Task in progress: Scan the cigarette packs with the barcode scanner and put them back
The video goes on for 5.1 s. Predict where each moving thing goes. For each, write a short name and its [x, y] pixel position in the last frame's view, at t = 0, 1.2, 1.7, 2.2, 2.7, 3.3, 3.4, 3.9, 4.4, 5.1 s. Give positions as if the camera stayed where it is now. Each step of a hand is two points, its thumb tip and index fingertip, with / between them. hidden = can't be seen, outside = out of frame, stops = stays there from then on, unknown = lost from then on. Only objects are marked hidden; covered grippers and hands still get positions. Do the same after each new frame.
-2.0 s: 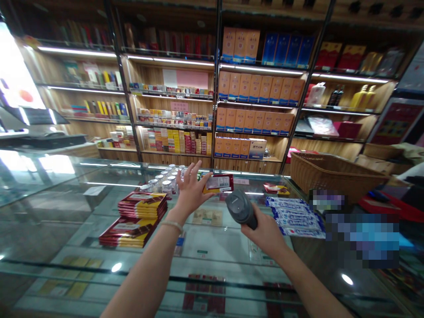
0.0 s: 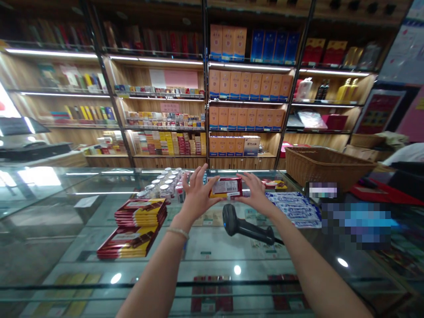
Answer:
red and yellow flat pack: [226, 187] [226, 184] [227, 187] [230, 184] [231, 184] [208, 190] [200, 192] [146, 224] [136, 241] [129, 250]
left hand: [220, 198]/[218, 179] [231, 193]/[224, 192] [224, 190]/[223, 193] [215, 182]/[215, 185] [218, 195]/[218, 173] [191, 205]/[194, 177] [183, 208]/[184, 179] [123, 243]/[128, 210] [114, 260]/[121, 229] [110, 260]/[116, 243]
right hand: [237, 197]/[237, 177] [230, 199]/[229, 181] [228, 196]/[226, 180] [242, 190]/[244, 175] [241, 191]/[244, 177] [218, 202]/[224, 183] [212, 204]/[217, 185] [160, 238]/[170, 213] [149, 251]/[156, 228] [142, 262]/[150, 243]

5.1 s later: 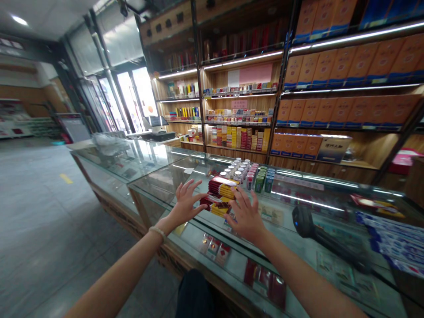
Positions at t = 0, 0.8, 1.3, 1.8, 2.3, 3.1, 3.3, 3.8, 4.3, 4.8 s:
red and yellow flat pack: [216, 203] [216, 200] [216, 193] stops
red and yellow flat pack: [376, 206] [376, 206] [376, 206] [376, 206] [376, 206] [376, 206] [376, 206] [376, 206] [361, 191] [364, 190]
left hand: [205, 205]/[208, 196] [208, 204]/[208, 190] [225, 200]/[226, 178] [260, 190]/[261, 173] [314, 186]/[313, 167] [364, 189]/[357, 166] [360, 189]/[354, 168] [355, 195]/[352, 175] [353, 200]/[347, 184] [350, 199]/[348, 184]
right hand: [224, 214]/[228, 204] [225, 212]/[228, 199] [240, 206]/[240, 184] [299, 205]/[298, 184] [359, 196]/[361, 177] [413, 199]/[414, 177] [404, 201]/[405, 181] [391, 208]/[380, 186] [383, 209]/[371, 190] [384, 206]/[381, 190]

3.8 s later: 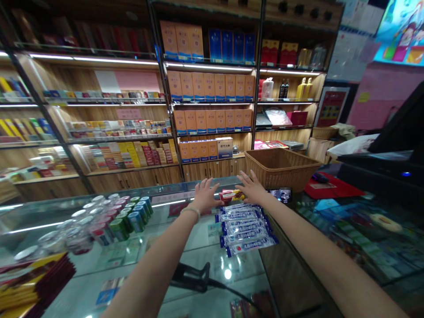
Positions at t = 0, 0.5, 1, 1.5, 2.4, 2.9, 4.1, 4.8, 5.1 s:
red and yellow flat pack: [231, 194] [229, 194] [230, 194] [225, 190] [185, 203] [167, 214] [157, 241] [165, 248] [163, 248]
left hand: [222, 204]/[219, 185] [224, 207]/[221, 192] [222, 206]/[220, 192] [212, 200]/[212, 184] [165, 218]/[165, 196] [146, 231]/[145, 206] [156, 247]/[155, 223] [162, 257]/[157, 231] [164, 258]/[159, 230]
right hand: [244, 202]/[236, 187] [242, 202]/[236, 189] [242, 200]/[239, 188] [239, 192]/[234, 181] [200, 208]/[199, 191] [185, 220]/[184, 202] [159, 254]/[160, 230] [170, 247]/[166, 216] [171, 245]/[167, 220]

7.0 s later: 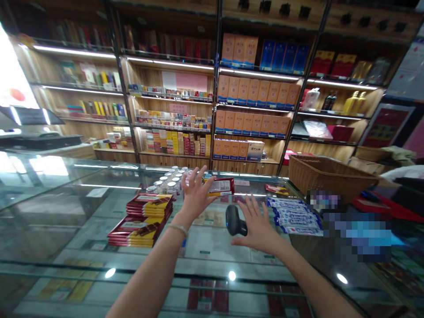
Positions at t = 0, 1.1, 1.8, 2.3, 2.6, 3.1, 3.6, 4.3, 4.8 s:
black barcode scanner: [240, 224] [248, 216] [246, 215] [244, 216] [242, 221] [249, 226] stops
red and yellow flat pack: [221, 186] [220, 188] [219, 187] [219, 188] [220, 187] [221, 188] [223, 189] [231, 193] [234, 190]
left hand: [216, 197]/[215, 179] [215, 198]/[214, 181] [215, 198]/[213, 180] [215, 198]/[213, 181] [216, 197]/[214, 180] [216, 198]/[216, 180] [218, 200]/[216, 181] [227, 205]/[225, 184] [227, 203]/[227, 181]
right hand: [231, 241]/[237, 203] [245, 226]/[243, 213] [245, 227]/[244, 210] [245, 225]/[245, 216] [243, 229]/[243, 219] [240, 210]/[243, 194] [248, 194]/[248, 183] [238, 206]/[240, 182] [236, 201]/[243, 181]

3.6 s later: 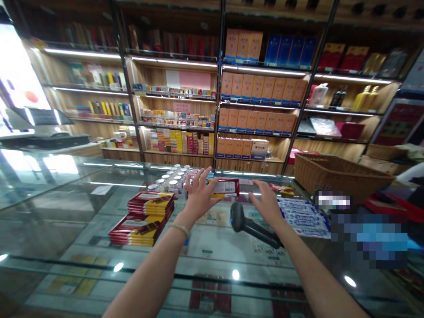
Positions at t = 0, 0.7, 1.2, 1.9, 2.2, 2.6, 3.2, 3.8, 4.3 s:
red and yellow flat pack: [225, 188] [235, 192] [237, 189] [232, 192] [234, 188] [236, 189] [232, 188] [172, 200] [136, 233]
left hand: [220, 199]/[218, 180] [229, 204]/[227, 183] [230, 202]/[230, 180] [230, 192]/[226, 197] [222, 184]/[219, 190] [225, 191]/[218, 171] [218, 197]/[220, 176] [155, 212]/[159, 184] [118, 240]/[129, 213]
right hand: [251, 193]/[251, 182] [241, 206]/[243, 181] [239, 200]/[246, 179] [231, 201]/[230, 183] [240, 197]/[244, 179] [243, 197]/[249, 182] [242, 196]/[247, 182] [184, 213]/[194, 190] [148, 239]/[161, 216]

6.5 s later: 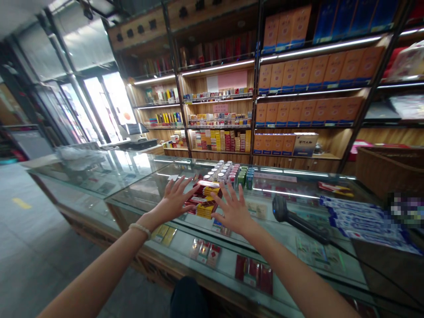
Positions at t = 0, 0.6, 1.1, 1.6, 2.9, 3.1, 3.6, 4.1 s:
red and yellow flat pack: [336, 190] [336, 190] [336, 190] [336, 190] [333, 179] [333, 180] stops
left hand: [194, 205]/[199, 187] [236, 192]/[239, 178] [278, 187]/[278, 172] [307, 181]/[304, 167] [324, 182]/[316, 174] [324, 184]/[314, 178] [326, 185]/[315, 182] [322, 183]/[314, 183]
right hand: [212, 215]/[211, 194] [261, 203]/[262, 183] [309, 190]/[310, 173] [351, 183]/[356, 171] [344, 183]/[351, 182] [343, 184]/[349, 183] [342, 186]/[345, 186] [346, 186]/[346, 189]

